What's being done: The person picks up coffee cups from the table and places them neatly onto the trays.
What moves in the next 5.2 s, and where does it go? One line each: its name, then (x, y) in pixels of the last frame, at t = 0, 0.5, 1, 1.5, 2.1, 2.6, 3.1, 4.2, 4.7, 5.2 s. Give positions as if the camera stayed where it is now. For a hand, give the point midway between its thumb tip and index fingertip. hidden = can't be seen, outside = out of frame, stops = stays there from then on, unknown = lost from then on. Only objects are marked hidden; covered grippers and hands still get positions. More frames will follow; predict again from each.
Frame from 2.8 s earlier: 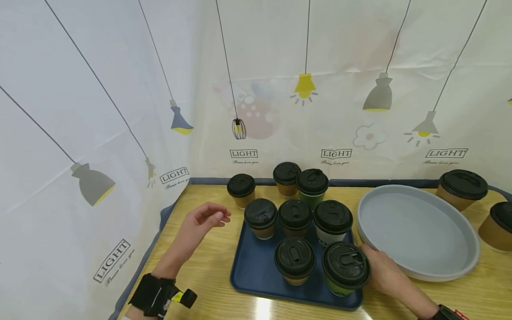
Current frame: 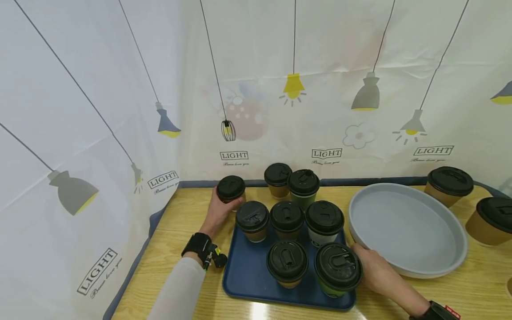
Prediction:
brown paper cup with black lid: (231, 191) (223, 187) (218, 189) (210, 199) (216, 226) (234, 249) (242, 255) (245, 259) (245, 258) (218, 258)
blue rectangular tray: (290, 265) (290, 265) (290, 265) (290, 265) (290, 265) (290, 265) (290, 265) (290, 265) (290, 265) (262, 265)
left hand: (236, 189) (227, 185) (223, 187) (217, 196) (222, 222) (239, 243) (248, 249) (231, 248) (230, 254) (209, 256)

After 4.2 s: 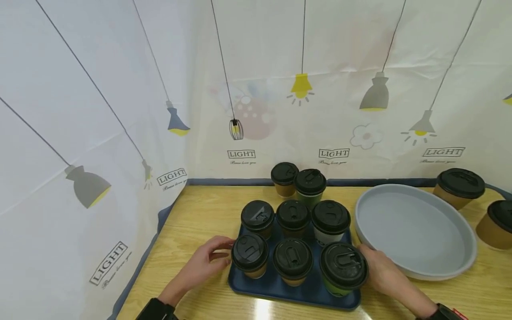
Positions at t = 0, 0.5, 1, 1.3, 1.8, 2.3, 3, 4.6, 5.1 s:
brown paper cup with black lid: (250, 256) (251, 255) (224, 255) (204, 247) (183, 230) stops
blue rectangular tray: (295, 264) (296, 264) (268, 263) (246, 250) (223, 231) stops
left hand: (237, 245) (236, 251) (215, 253) (197, 248) (177, 235) (168, 221) (217, 203) (356, 221) (356, 215)

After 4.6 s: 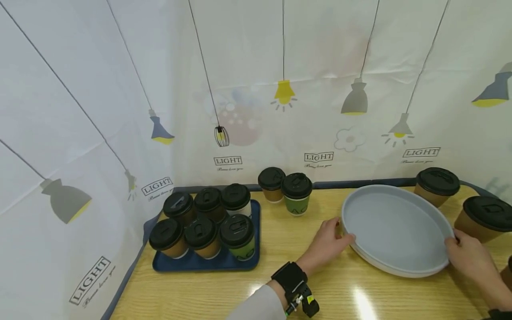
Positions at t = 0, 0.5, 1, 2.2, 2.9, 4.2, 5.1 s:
round gray tray: (398, 230) (396, 230) (380, 245) (367, 263) stops
green paper cup with black lid: (297, 194) (297, 194) (297, 194) (297, 194) (296, 192) (299, 193) (327, 207)
left hand: (343, 222) (343, 217) (327, 229) (291, 208) (295, 195) (301, 190) (329, 204)
right hand: (445, 229) (440, 232) (422, 240) (402, 234) stops

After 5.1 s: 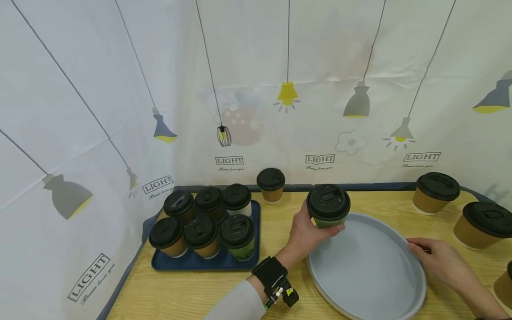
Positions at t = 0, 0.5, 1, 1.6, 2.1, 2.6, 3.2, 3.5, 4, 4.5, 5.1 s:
green paper cup with black lid: (328, 209) (335, 215) (338, 219) stops
left hand: (330, 206) (335, 214) (336, 219) (336, 220) (318, 210) (287, 198) (273, 191) (271, 189) (271, 184) (272, 183) (280, 184)

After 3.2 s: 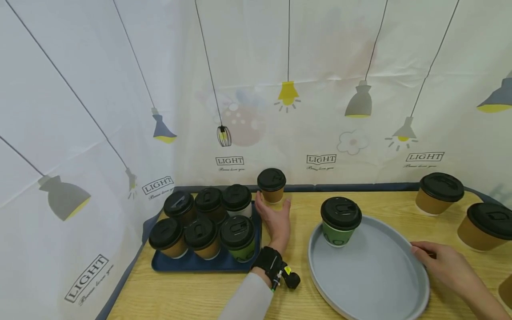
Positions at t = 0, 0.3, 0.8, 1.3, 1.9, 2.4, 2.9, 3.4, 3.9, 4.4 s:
brown paper cup with black lid: (271, 185) (271, 185) (272, 185) (272, 184) (279, 187) (285, 193) (295, 203) (302, 215) (322, 240) (327, 248)
left hand: (273, 191) (272, 190) (272, 185) (272, 183) (280, 185) (289, 190) (298, 201) (306, 212) (323, 236) (327, 244)

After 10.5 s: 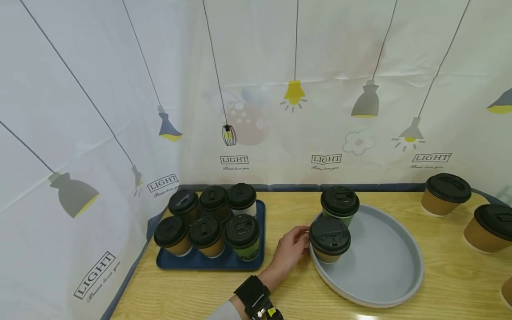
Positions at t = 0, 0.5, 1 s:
large brown paper cup with black lid: (507, 292) (485, 261) (464, 231)

